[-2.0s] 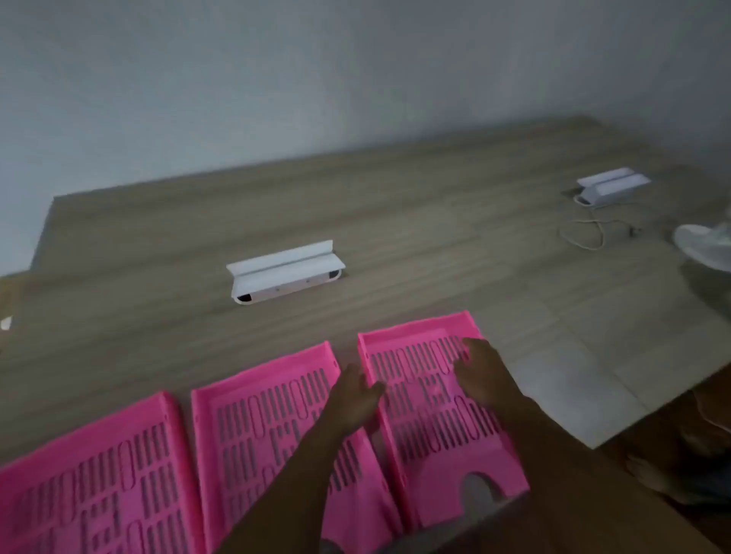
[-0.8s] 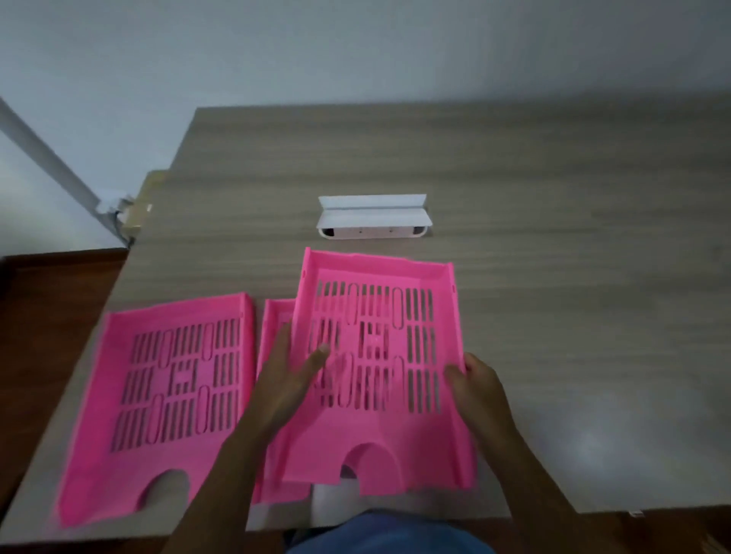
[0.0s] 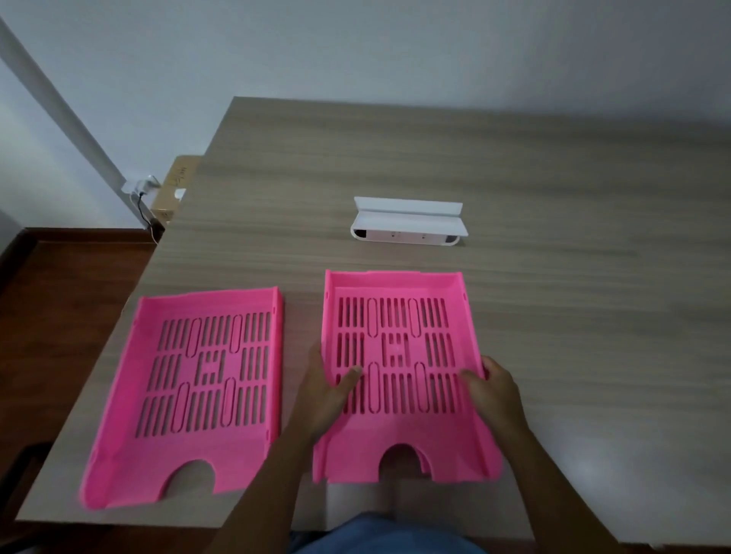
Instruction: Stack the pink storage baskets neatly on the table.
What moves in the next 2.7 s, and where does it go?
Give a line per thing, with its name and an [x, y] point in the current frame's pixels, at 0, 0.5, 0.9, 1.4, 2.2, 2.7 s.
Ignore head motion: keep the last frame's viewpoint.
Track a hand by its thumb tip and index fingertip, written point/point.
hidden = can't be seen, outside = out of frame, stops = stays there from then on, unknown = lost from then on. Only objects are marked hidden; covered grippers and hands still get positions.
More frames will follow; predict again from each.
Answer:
pink plastic basket tray: [203, 383] [203, 383] [203, 383] [204, 383] [306, 320] [399, 350]
left hand: [360, 370]/[342, 339] [357, 349]/[332, 323] [258, 349]/[245, 321] [129, 407]/[116, 391] [232, 338]/[224, 309] [354, 356]/[335, 322]
right hand: [465, 374]/[458, 365] [461, 360]/[465, 344] [383, 331]/[396, 302] [233, 413]/[265, 363] [373, 335]/[389, 305] [482, 366]/[475, 353]

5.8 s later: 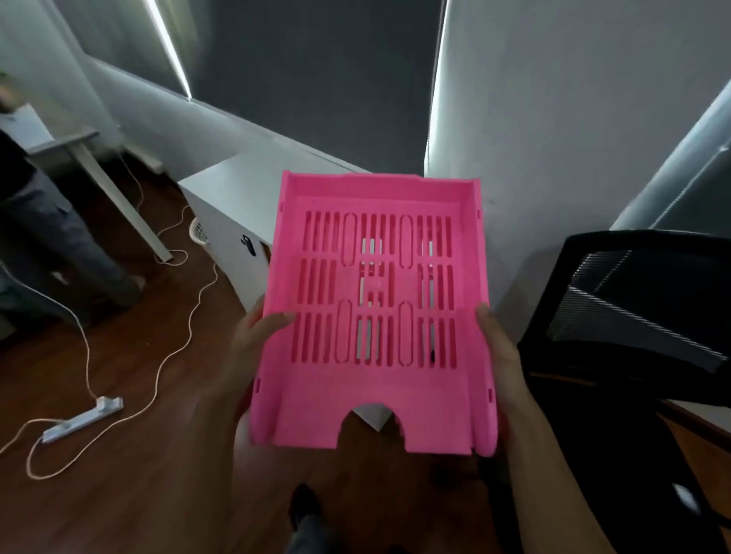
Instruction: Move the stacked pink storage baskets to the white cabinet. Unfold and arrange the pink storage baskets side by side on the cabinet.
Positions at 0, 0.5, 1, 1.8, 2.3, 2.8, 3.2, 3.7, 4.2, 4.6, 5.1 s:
pink plastic basket tray: hidden hidden [323, 209] [335, 199] [318, 197] [318, 197] [318, 197] [318, 197] [334, 203] [290, 176] [268, 188]
pink plastic basket tray: hidden hidden [296, 176] [290, 150] hidden hidden hidden hidden hidden [302, 170] [302, 170]
pink plastic basket tray: [376, 303] [313, 223] [318, 191] [323, 175] [357, 190] [423, 252] [410, 257] [417, 256] stops
left hand: [292, 319]/[295, 303] [241, 202]/[244, 201] [260, 146]/[270, 157] [273, 118]/[286, 117] [302, 121]/[317, 114] [378, 195]/[386, 191] [375, 199]/[376, 190] [338, 146]/[342, 134] [284, 130]/[294, 141] [236, 106]/[244, 113] [218, 124]/[225, 128]
right hand: [474, 301]/[444, 295] [352, 200]/[335, 208] [343, 163]/[332, 171] [330, 153]/[333, 142] [357, 161]/[374, 161] [451, 229]/[459, 219] [441, 241]/[444, 222] [389, 166]/[407, 158] [342, 169]/[347, 166] [286, 140]/[304, 142] [262, 148]/[285, 152]

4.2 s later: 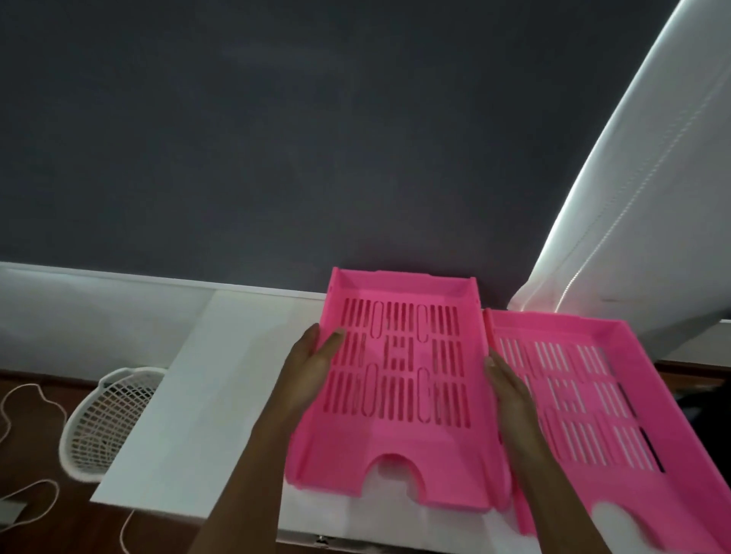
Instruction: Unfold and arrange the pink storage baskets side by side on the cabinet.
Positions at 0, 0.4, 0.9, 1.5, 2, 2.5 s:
pink plastic basket tray: [399, 371] [300, 356] [247, 377] stops
pink plastic basket tray: [577, 411] [577, 411] [577, 411] [577, 411] [577, 411] [552, 405]
left hand: [341, 332]/[350, 336] [201, 314]/[221, 318] [139, 340]/[145, 334] [237, 330]/[220, 312] [327, 365]/[319, 325] [325, 366]/[318, 321]
right hand: [486, 366]/[471, 347] [352, 348]/[364, 327] [266, 354]/[297, 335] [362, 345]/[379, 318] [467, 382]/[501, 368] [473, 393]/[486, 366]

